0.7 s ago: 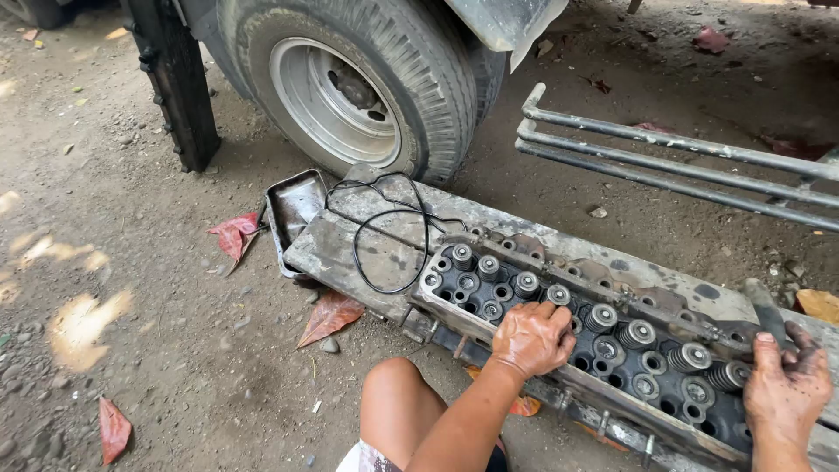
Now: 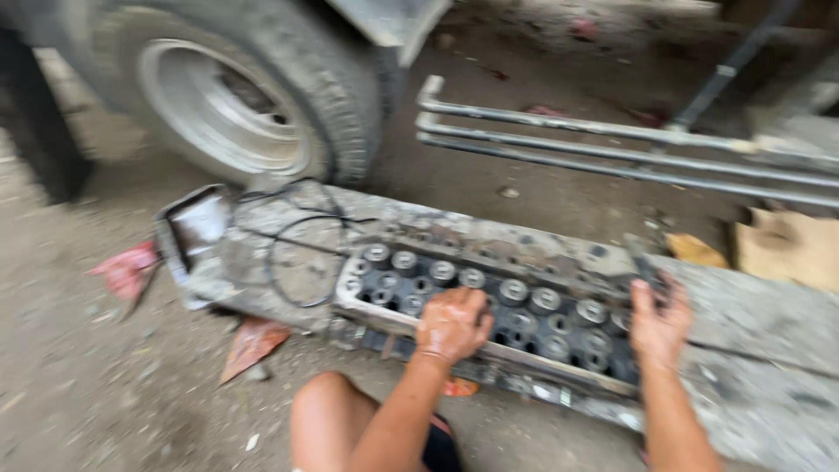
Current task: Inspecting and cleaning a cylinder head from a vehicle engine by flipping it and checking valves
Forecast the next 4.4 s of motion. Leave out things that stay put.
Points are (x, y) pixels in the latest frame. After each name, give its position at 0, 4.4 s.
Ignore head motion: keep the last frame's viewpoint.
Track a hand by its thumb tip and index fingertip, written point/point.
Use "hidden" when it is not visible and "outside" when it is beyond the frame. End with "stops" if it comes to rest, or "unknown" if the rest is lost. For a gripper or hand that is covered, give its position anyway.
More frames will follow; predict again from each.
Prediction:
left hand: (484, 314)/(476, 307) (467, 337)/(468, 328)
right hand: (639, 288)/(658, 274) (573, 364)/(619, 334)

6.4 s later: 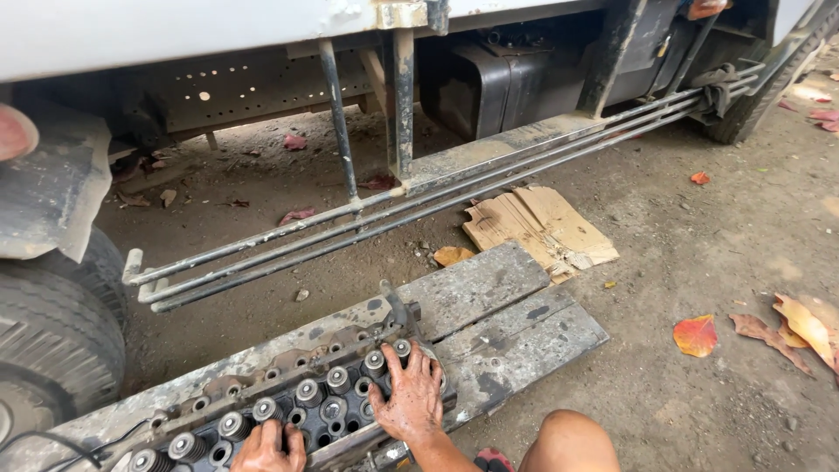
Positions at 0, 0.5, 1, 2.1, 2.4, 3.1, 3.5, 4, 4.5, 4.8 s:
left hand: (283, 430)/(280, 435) (284, 429)/(275, 438) (281, 432)/(273, 439) outside outside/(277, 468) (290, 450)/(293, 437) (302, 456)/(305, 457) (304, 455)/(310, 455) (300, 452)/(303, 445) (297, 449)/(300, 446)
right hand: (374, 390)/(385, 347) (370, 388)/(384, 346) (372, 391)/(385, 348) (327, 411)/(340, 355) (325, 420)/(326, 364) stops

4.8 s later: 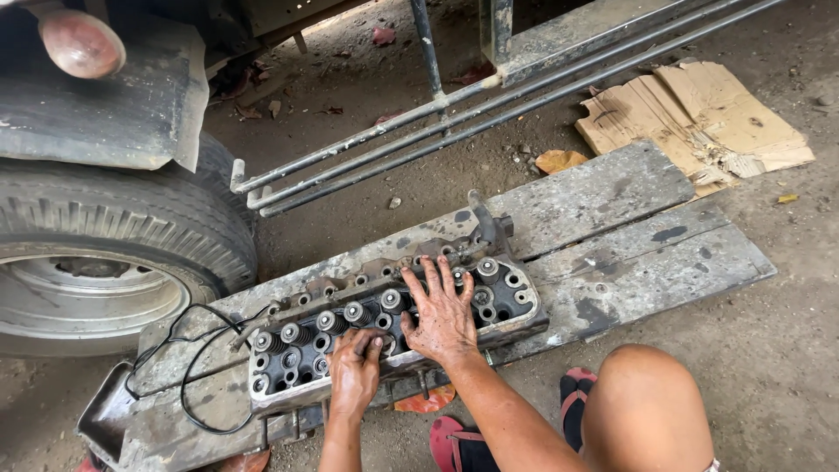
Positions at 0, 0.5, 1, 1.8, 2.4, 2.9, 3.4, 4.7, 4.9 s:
left hand: (380, 340)/(384, 337) (371, 349)/(377, 349) (415, 376)/(412, 358) (320, 406)/(327, 392) (304, 410)/(315, 393) (299, 422)/(308, 406) (305, 429)/(315, 415) (326, 392)/(337, 381) (318, 398)/(326, 388)

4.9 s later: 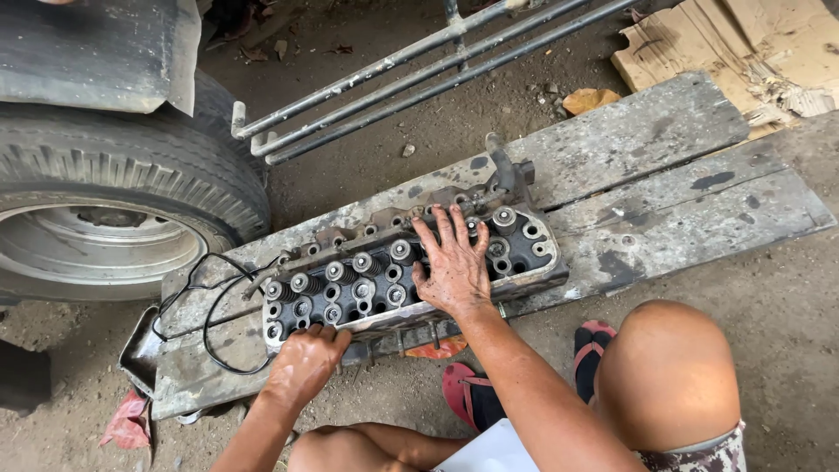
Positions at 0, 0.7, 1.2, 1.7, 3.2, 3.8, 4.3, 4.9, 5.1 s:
left hand: (325, 346)/(332, 335) (301, 362)/(302, 352) (299, 357)/(305, 351) (292, 356)/(295, 357) (368, 327)/(365, 334) (368, 326)/(370, 329) (364, 329)/(368, 331) (357, 325)/(357, 327) (336, 305)/(325, 323)

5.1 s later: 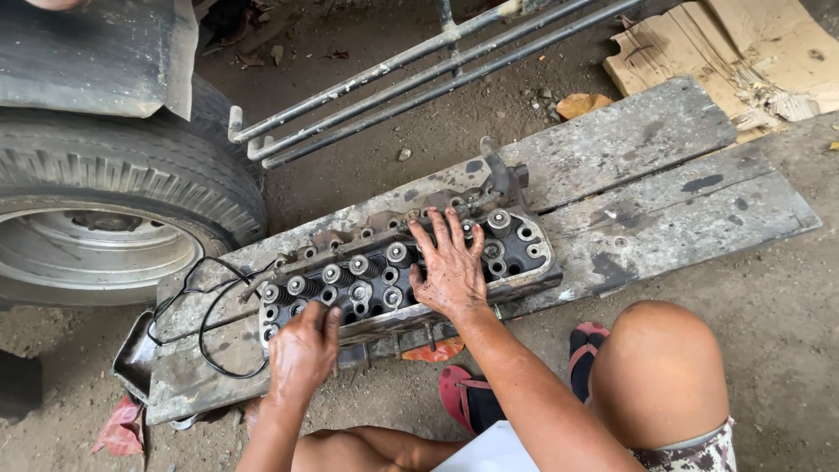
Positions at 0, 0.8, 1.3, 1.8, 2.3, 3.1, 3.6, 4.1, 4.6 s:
left hand: (333, 308)/(321, 327) (377, 303)/(378, 305) (371, 310)/(373, 302) (374, 335)/(385, 314) (367, 329)/(367, 326) (386, 341)/(393, 331) (371, 303)/(377, 309) (363, 308)/(378, 294) (359, 322)/(376, 302)

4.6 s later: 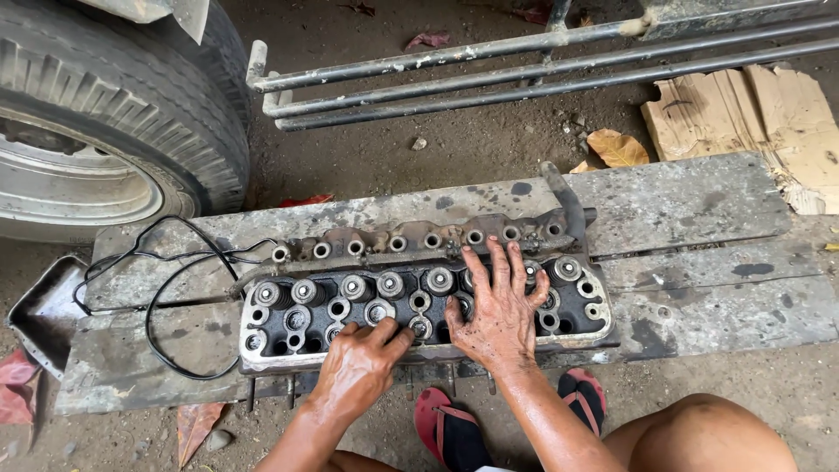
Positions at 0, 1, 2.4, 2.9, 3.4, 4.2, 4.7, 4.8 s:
left hand: (381, 350)/(405, 329) (385, 332)/(403, 305) (414, 356)/(413, 353) (416, 357)/(414, 355) (356, 336)/(356, 339) (369, 367)/(374, 358) (357, 326)/(356, 319) (361, 335)/(366, 330)

